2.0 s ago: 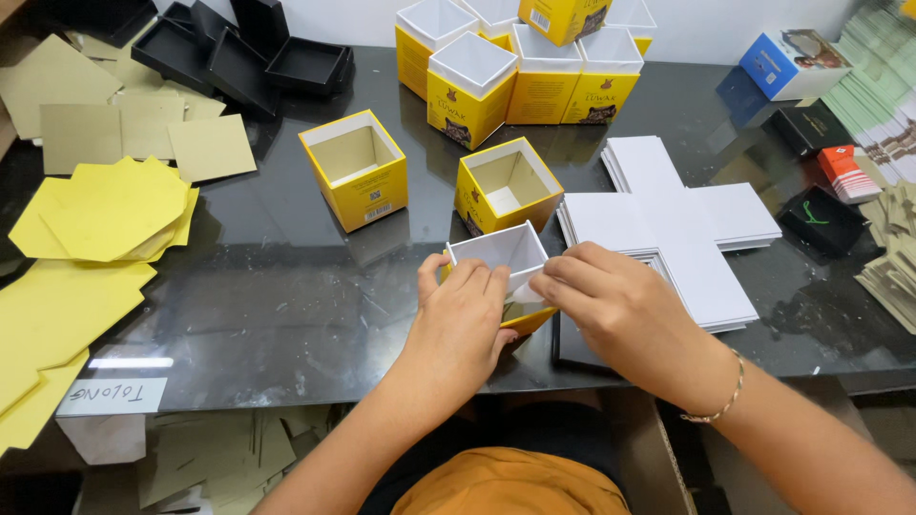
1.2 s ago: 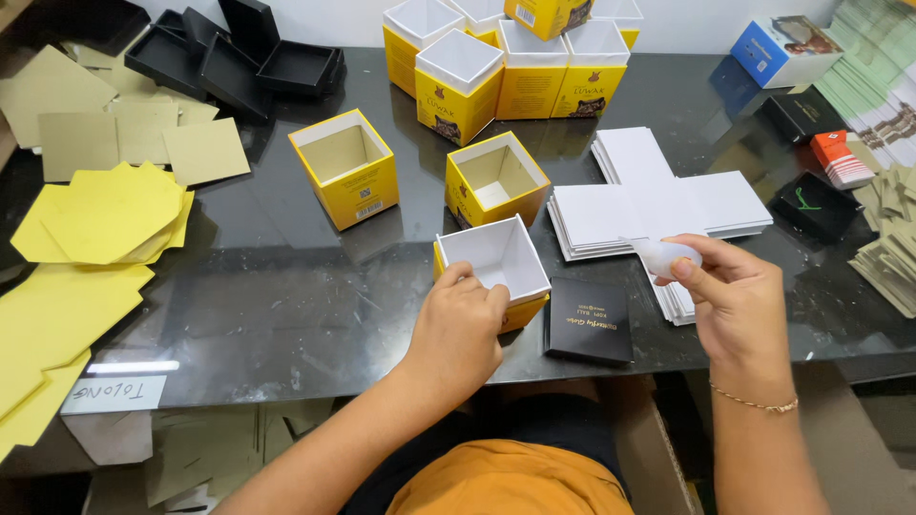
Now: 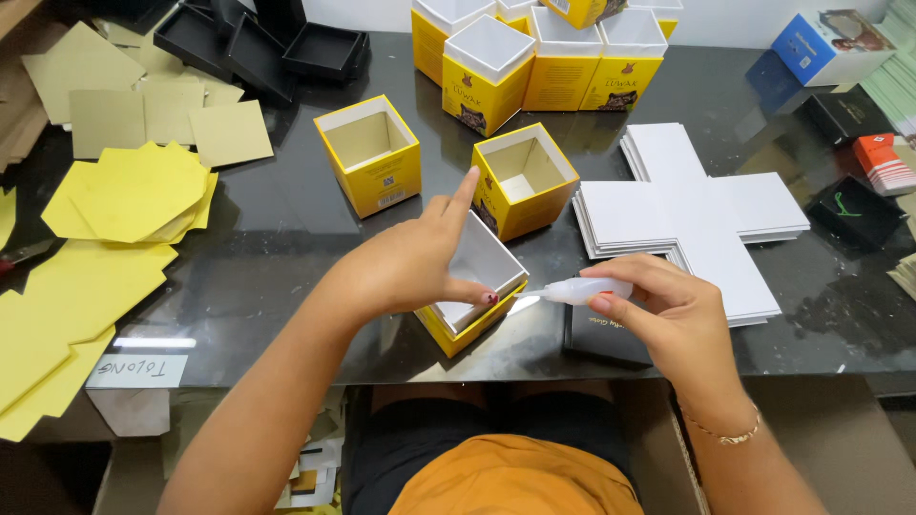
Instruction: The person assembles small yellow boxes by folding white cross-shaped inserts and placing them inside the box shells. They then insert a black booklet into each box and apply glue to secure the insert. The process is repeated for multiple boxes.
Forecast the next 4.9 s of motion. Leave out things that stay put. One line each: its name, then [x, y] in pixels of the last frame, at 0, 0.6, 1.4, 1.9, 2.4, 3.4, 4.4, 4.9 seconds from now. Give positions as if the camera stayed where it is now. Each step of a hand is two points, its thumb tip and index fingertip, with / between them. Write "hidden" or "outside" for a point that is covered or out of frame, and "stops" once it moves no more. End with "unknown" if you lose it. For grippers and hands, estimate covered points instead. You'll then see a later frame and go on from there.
yellow box with white liner: [472, 286] [465, 290] [460, 281] [459, 276] [462, 268] [461, 266] [510, 294] [500, 296]
small glue bottle: [584, 290] [504, 295] [494, 292] [800, 239] [799, 275] stops
left hand: [492, 303]/[471, 165] [466, 278]/[468, 194] [449, 334]/[450, 271] [436, 330]/[452, 328] [469, 318]/[465, 300] [472, 339]/[406, 215] [529, 376]/[447, 268] [523, 369]/[424, 271]
right hand: [590, 299]/[585, 277] [525, 291]/[512, 281] [515, 287]/[509, 289] [798, 254]/[786, 235] [770, 278]/[788, 264] [463, 331]/[466, 303] [473, 344]/[502, 336] [500, 343]/[507, 329]

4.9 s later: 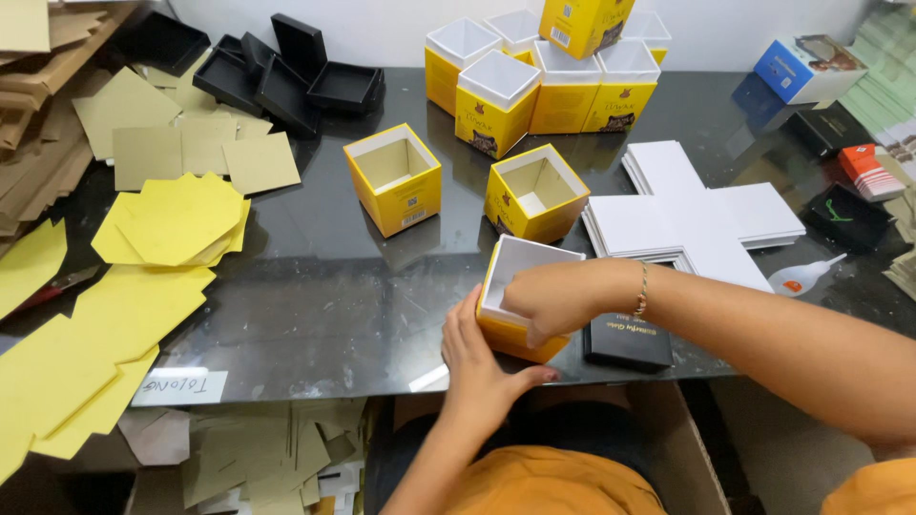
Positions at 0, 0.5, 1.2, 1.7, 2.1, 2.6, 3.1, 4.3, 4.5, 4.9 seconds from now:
yellow box with white liner: [527, 300] [526, 278] [542, 264] [550, 263] [527, 268] [530, 249] [540, 254] [410, 41] [414, 95] [428, 86]
black lid with gold lettering: [628, 339] [628, 339] [628, 339] [635, 259] [537, 262] [537, 267] [543, 257] [594, 279] [595, 276] [613, 291]
yellow box shell: [535, 195] [535, 195] [535, 195] [535, 195] [535, 195] [535, 195] [535, 195] [535, 195] [535, 195] [519, 183]
left hand: [552, 368]/[455, 280] [543, 346]/[469, 244] [534, 341]/[467, 237] [552, 340]/[498, 236] [560, 335]/[491, 241] [549, 299]/[513, 228] [557, 345]/[502, 239] [447, 80]/[377, 40] [442, 103]/[381, 81] [516, 223]/[522, 199]
right hand: [530, 344]/[534, 331] [532, 350]/[551, 326] [545, 290]/[580, 275] [624, 322]/[598, 226] [535, 329]/[490, 258] [530, 335]/[500, 280] [535, 327]/[504, 276] [559, 310]/[581, 259] [571, 302]/[586, 259] [682, 269]/[726, 246]

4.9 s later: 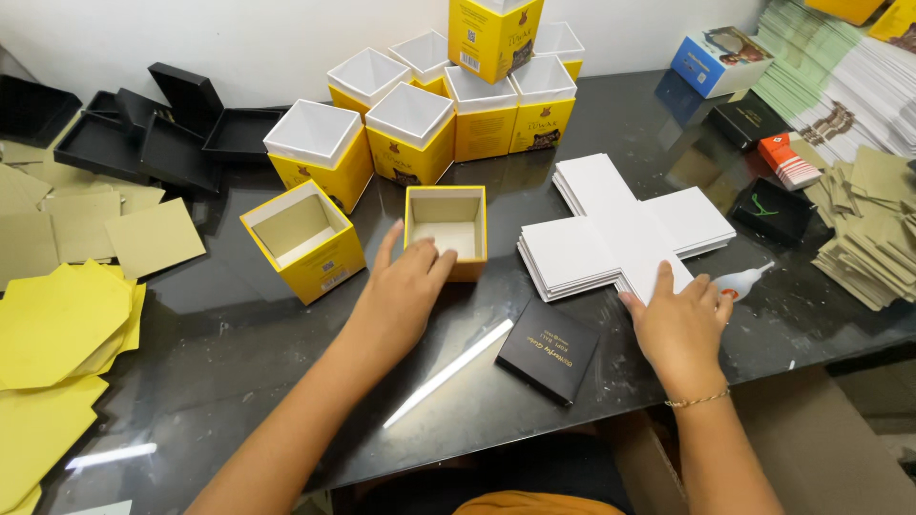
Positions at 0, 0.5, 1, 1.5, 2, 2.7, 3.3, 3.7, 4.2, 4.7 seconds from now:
yellow box shell: [445, 232] [463, 337] [453, 328] [442, 319] [431, 311] stops
white cross-shaped insert: [625, 233] [635, 222] [481, 318] [475, 332] [535, 348] [549, 409] [554, 379] [504, 353] [517, 398] [502, 412]
left hand: [446, 279]/[449, 253] [458, 393]/[470, 356] [370, 364]/[427, 309] [434, 373]/[426, 321] [400, 449]/[400, 349] [475, 417]/[468, 398] [397, 442]/[468, 349] [429, 404]/[363, 342] outside/[388, 350] [488, 506]/[460, 365]
right hand: [626, 295]/[666, 266] [635, 289]/[682, 261] [590, 388]/[595, 314] [632, 351]/[635, 295] [619, 346]/[611, 373] [641, 370]/[612, 346] [610, 359]/[580, 329] [571, 358]/[572, 336] [576, 375]/[558, 337] [540, 379]/[524, 368]

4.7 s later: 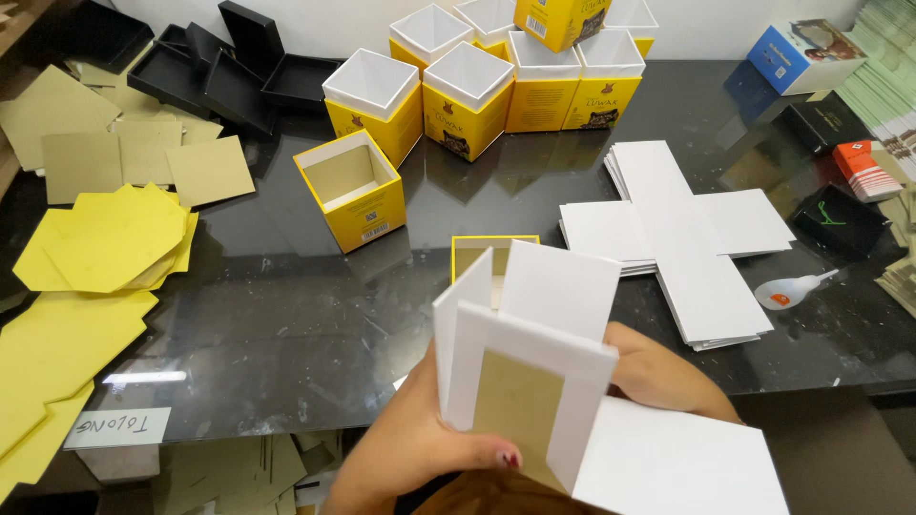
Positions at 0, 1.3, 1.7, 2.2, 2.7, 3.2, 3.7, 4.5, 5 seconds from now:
yellow box shell: [487, 265] [463, 265] [476, 284] [491, 322] [464, 280] [475, 307] stops
white cross-shaped insert: [530, 379] [676, 146] [623, 164] [548, 225] [558, 233] [526, 218] [507, 235] [493, 244] [487, 242]
left hand: [513, 458]/[494, 326] [473, 320]/[490, 296] [432, 312]/[454, 302] [453, 302]/[482, 296] [485, 327]/[481, 329] [483, 314]/[445, 162] [472, 306]/[441, 172] [462, 311]/[428, 193] [507, 328]/[425, 264]
right hand: [569, 355]/[553, 344] [715, 187]/[668, 153] [669, 203]/[631, 174] [586, 261]/[607, 202] [594, 271]/[614, 213] [513, 303]/[523, 234] [497, 312]/[511, 235] [489, 311]/[501, 243] [502, 331]/[524, 215]

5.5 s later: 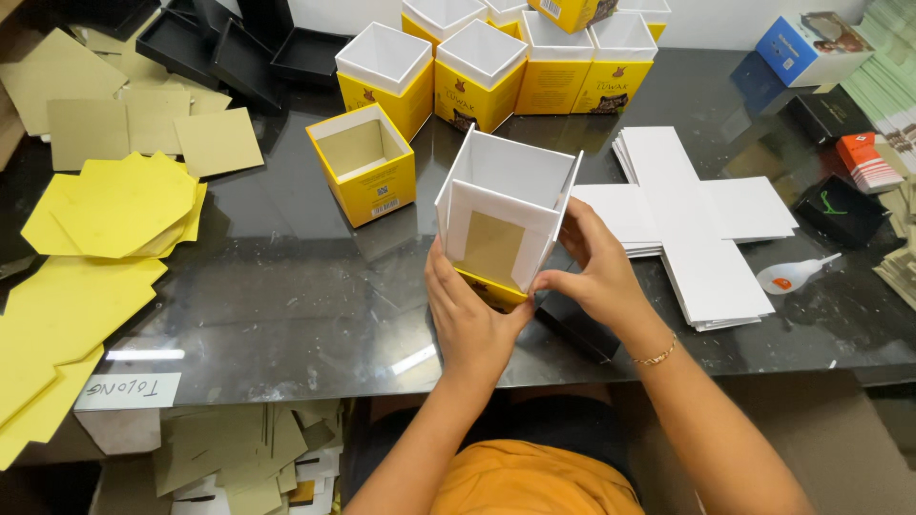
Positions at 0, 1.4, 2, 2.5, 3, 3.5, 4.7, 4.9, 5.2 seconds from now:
black lid with gold lettering: [577, 326] [577, 326] [577, 326] [577, 326] [577, 326] [577, 326] [599, 327] [615, 238] [539, 257]
yellow box shell: [490, 278] [493, 283] [516, 302] [516, 302] [516, 302] [516, 302] [504, 276] [519, 274] [526, 290]
white cross-shaped insert: [504, 210] [507, 215] [527, 226] [537, 232] [542, 234] [525, 245] [507, 268] [522, 268] hidden
left hand: [543, 290]/[437, 241] [532, 308]/[433, 240] [510, 333]/[438, 215] [499, 187]/[509, 155] [504, 205]/[513, 179] [482, 234]/[504, 194] [525, 346]/[437, 232] [525, 332]/[463, 232] [532, 338]/[483, 232]
right hand: [521, 286]/[545, 190] [504, 295]/[565, 185] [576, 301]/[591, 179] [577, 187]/[557, 132] [545, 206]/[562, 147] [531, 236]/[544, 187] [601, 366]/[592, 279] [616, 297]/[599, 192] [570, 316]/[503, 223]

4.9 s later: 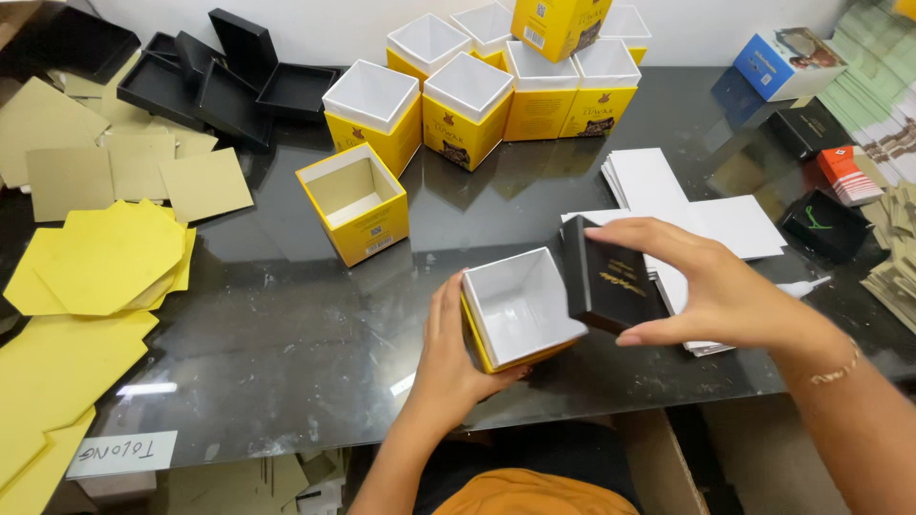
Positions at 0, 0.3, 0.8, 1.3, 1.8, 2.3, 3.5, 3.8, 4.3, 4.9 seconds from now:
black lid with gold lettering: [613, 278] [524, 285] [518, 283] [510, 281] [512, 266] [530, 213] [518, 218] [520, 216] [505, 266] [609, 221]
yellow box shell: [518, 312] [526, 327] [509, 323] [502, 320] [493, 318] [507, 291] [502, 283] [501, 282] [485, 293] [490, 265]
white cross-shaped insert: [521, 305] hidden hidden hidden hidden hidden hidden hidden hidden [490, 255]
left hand: [527, 370]/[460, 271] [534, 376]/[480, 271] [529, 361]/[472, 258] [512, 294]/[479, 235] [510, 290]/[504, 251] [474, 217]/[481, 212] [512, 284]/[457, 213] [505, 288]/[462, 219] [516, 336]/[435, 240] [518, 327]/[428, 248]
right hand: [616, 336]/[594, 232] [572, 360]/[502, 269] [581, 373]/[496, 271] [581, 400]/[504, 273] [547, 352]/[505, 280] [535, 205]/[510, 214] [537, 290]/[515, 225] [546, 274]/[516, 225] [495, 343]/[450, 246] [558, 266]/[541, 192]

